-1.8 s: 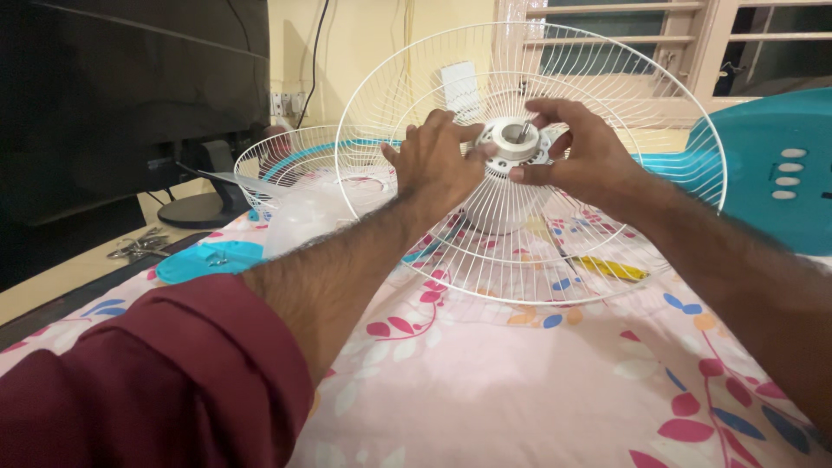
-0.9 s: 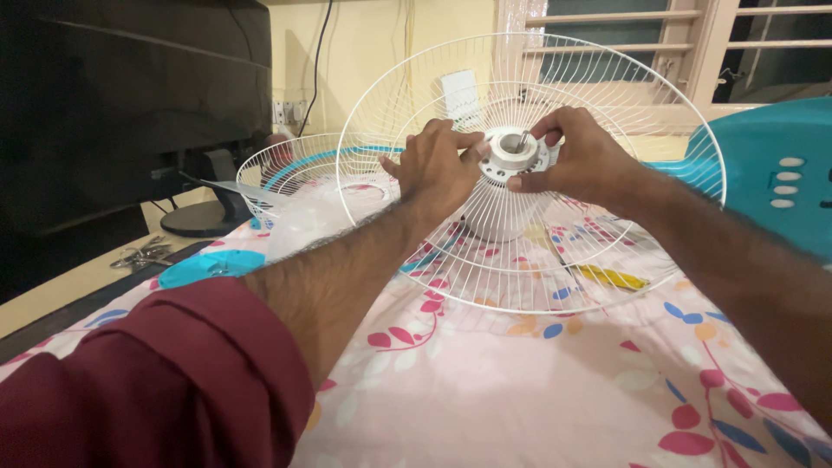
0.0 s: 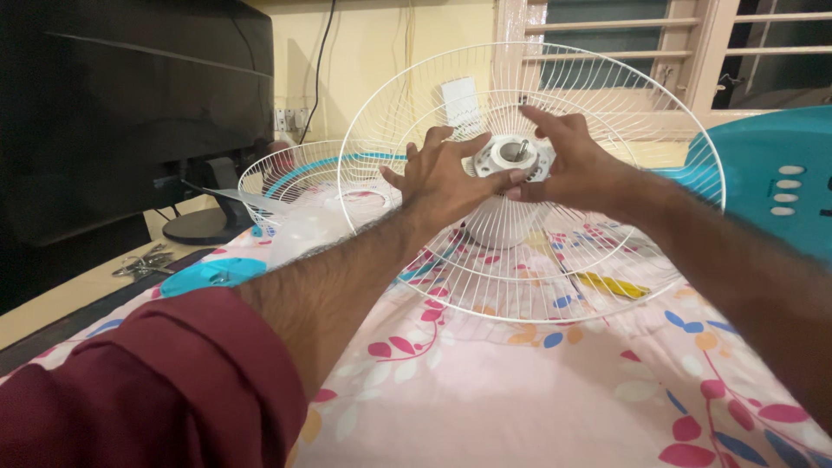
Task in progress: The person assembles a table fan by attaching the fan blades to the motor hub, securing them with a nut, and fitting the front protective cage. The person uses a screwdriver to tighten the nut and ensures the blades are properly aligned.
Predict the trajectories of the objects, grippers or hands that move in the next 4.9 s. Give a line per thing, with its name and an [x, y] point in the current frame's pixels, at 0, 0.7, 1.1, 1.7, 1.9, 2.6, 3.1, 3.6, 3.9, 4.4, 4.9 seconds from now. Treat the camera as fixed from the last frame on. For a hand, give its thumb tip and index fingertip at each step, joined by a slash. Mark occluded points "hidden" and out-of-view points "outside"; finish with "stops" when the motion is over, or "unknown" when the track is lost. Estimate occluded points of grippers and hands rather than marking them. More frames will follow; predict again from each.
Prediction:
left hand: [518, 183]/[482, 145] [517, 185]/[487, 151] [492, 168]/[478, 152] [511, 182]/[487, 153] [498, 175]/[485, 148] [518, 180]/[490, 153] [498, 169]/[475, 137] [511, 175]/[487, 143] [504, 168]/[464, 113] [513, 180]/[486, 149] [506, 175]/[484, 146]
right hand: [514, 201]/[524, 116] [512, 198]/[521, 119] [511, 200]/[536, 149] [510, 199]/[513, 139] [510, 200]/[521, 145] [527, 181]/[517, 133] [520, 181]/[535, 148] [531, 169]/[515, 140] [517, 183]/[526, 142] [531, 169]/[521, 141] [533, 178]/[540, 147]

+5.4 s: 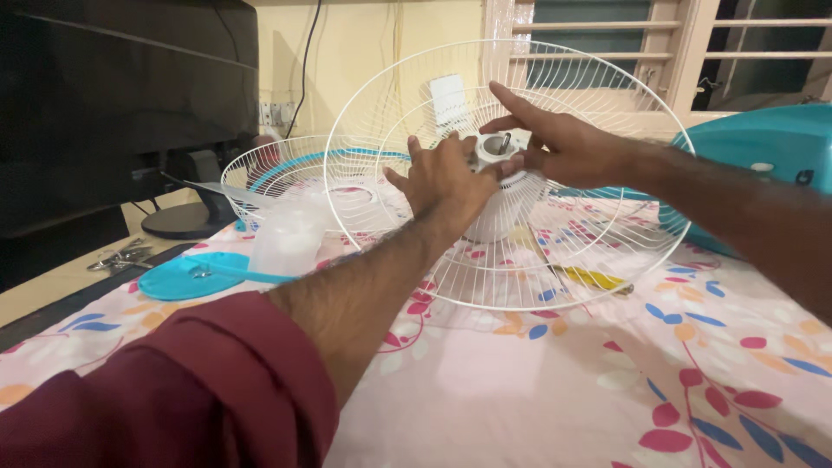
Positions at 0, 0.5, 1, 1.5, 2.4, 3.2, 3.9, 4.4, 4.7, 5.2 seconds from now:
left hand: [520, 169]/[471, 150] [492, 166]/[475, 142] [471, 155]/[467, 151] [500, 164]/[474, 141] [500, 175]/[461, 127] [496, 191]/[457, 133] [493, 194]/[455, 132] [488, 173]/[475, 143] [511, 178]/[469, 160] [496, 172]/[472, 158]
right hand: [515, 166]/[498, 82] [499, 170]/[507, 97] [499, 175]/[507, 135] [501, 167]/[518, 96] [508, 170]/[505, 85] [486, 170]/[510, 83] [483, 175]/[519, 83] [505, 175]/[501, 133] [518, 166]/[485, 132] [519, 170]/[491, 134]

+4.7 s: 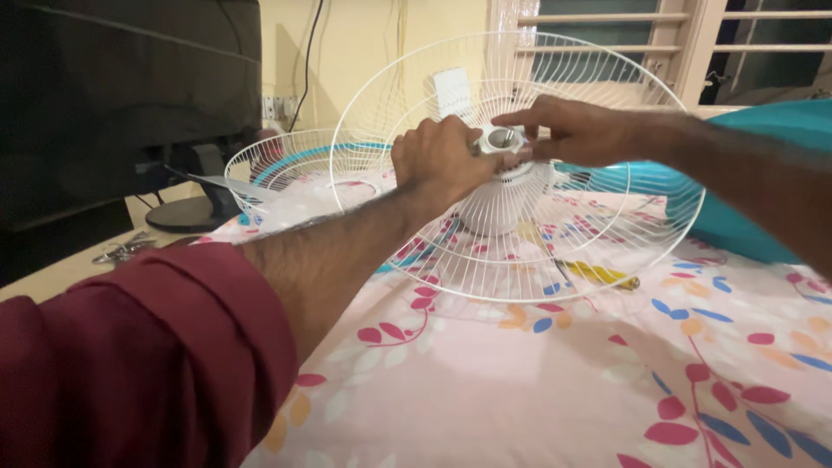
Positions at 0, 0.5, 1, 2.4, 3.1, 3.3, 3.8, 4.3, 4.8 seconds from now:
teal table fan body: [728, 195] [728, 195] [728, 195] [728, 195] [728, 195] [728, 195] [733, 184] stops
left hand: [515, 170]/[473, 152] [500, 164]/[477, 150] [495, 163]/[479, 146] [482, 146]/[477, 134] [473, 166]/[479, 138] [471, 181]/[472, 133] [489, 188]/[494, 157] [354, 95]/[357, 70] [341, 234]/[278, 189]
right hand: [522, 158]/[489, 124] [523, 162]/[496, 125] [516, 163]/[499, 128] [512, 171]/[509, 99] [477, 173]/[523, 129] [479, 163]/[519, 130] [500, 165]/[528, 130] [510, 163]/[531, 127] [510, 167]/[531, 128]

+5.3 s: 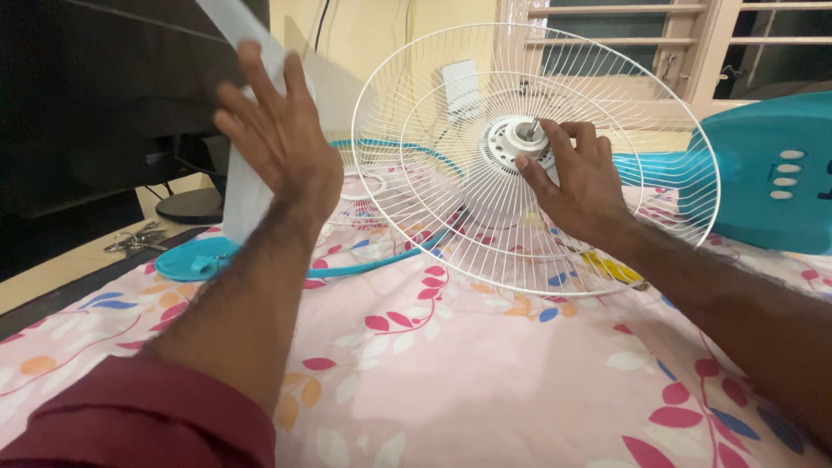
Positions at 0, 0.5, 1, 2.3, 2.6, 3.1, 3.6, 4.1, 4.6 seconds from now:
translucent white fan blades: [296, 114] [470, 44] [491, 88] [541, 103] [547, 112] [495, 47] [485, 46] [515, 97] [539, 101]
left hand: [294, 149]/[285, 58] [476, 96]/[438, 10] [507, 122]/[445, 67] [572, 124]/[517, 78] [570, 136]/[519, 90] [479, 23]/[487, 51] [503, 35]/[471, 30] [543, 113]/[490, 77] [564, 117]/[511, 73]
right hand: [523, 164]/[545, 124] [526, 170]/[550, 122] [525, 141]/[534, 136] [547, 146]/[553, 117] [542, 139]/[541, 108] [526, 136]/[531, 127] [527, 139]/[534, 124] [532, 148]/[546, 147] [531, 147]/[543, 131]

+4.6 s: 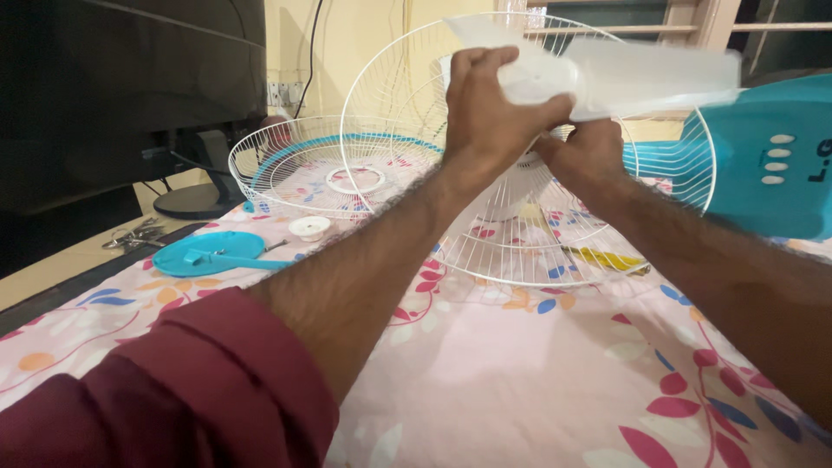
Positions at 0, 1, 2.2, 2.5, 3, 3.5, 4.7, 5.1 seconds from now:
white wire rear fan guard: [526, 151] [527, 148] [519, 139] [520, 146] [525, 145] [525, 148] [516, 137] [516, 136]
teal table fan body: [742, 159] [748, 155] [736, 144] [735, 150] [772, 118] [744, 139] [731, 126] [735, 166]
translucent white fan blades: [537, 85] [533, 95] [526, 83] [528, 89] [528, 107] [521, 109] [511, 100] [510, 91]
left hand: [563, 103]/[508, 58] [544, 129]/[517, 74] [519, 95]/[529, 70] [518, 103]/[527, 74] [514, 139]/[531, 92] [506, 109]/[477, 52] [379, 109]/[342, 139] [403, 164]/[392, 150]
right hand: [530, 134]/[541, 118] [524, 129]/[536, 92] [513, 114]/[519, 89] [504, 174]/[517, 113] [522, 167]/[528, 74] [525, 158]/[541, 87] [496, 130]/[527, 79] [538, 85]/[526, 73]

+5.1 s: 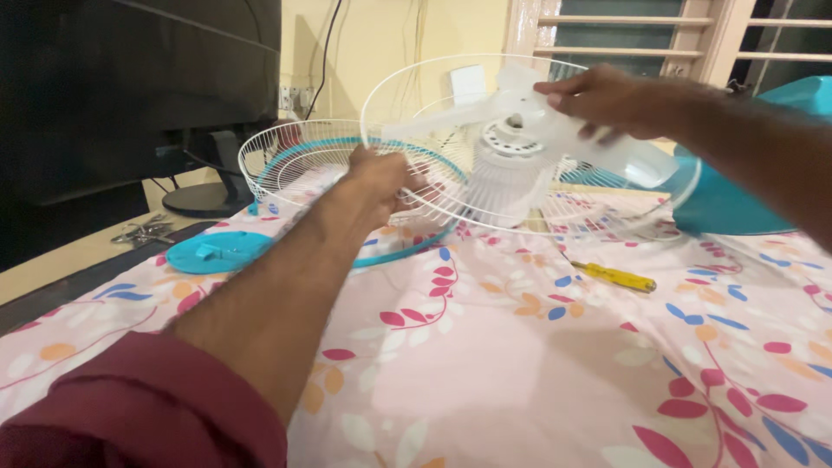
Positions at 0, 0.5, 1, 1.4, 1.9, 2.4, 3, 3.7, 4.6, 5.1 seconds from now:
white wire rear fan guard: [526, 149] [537, 150] [536, 150] [534, 155] [537, 160] [538, 161] [536, 164] [534, 166] [524, 164] [531, 171]
teal table fan body: [741, 189] [748, 193] [747, 193] [751, 146] [747, 158] [753, 168] [763, 155] [757, 174] [789, 144] [756, 177]
translucent white fan blades: [523, 105] [537, 114] [536, 115] [537, 119] [535, 125] [540, 129] [541, 134] [543, 144] [536, 131] [538, 133]
left hand: [415, 172]/[405, 157] [426, 160]/[420, 161] [419, 170]/[409, 159] [417, 180]/[407, 165] [486, 136]/[493, 79] [524, 126]/[517, 138] [538, 144]/[520, 135] [543, 127]/[544, 116] [535, 101]/[530, 96] [541, 115]/[536, 108]
right hand: [551, 101]/[539, 88] [569, 116]/[557, 99] [567, 113]/[550, 94] [572, 121]/[558, 105] [571, 126]/[558, 106] [575, 144]/[575, 113] [587, 144]/[599, 152] [586, 160]/[594, 178] [703, 158]/[707, 143] [641, 299]/[643, 285]

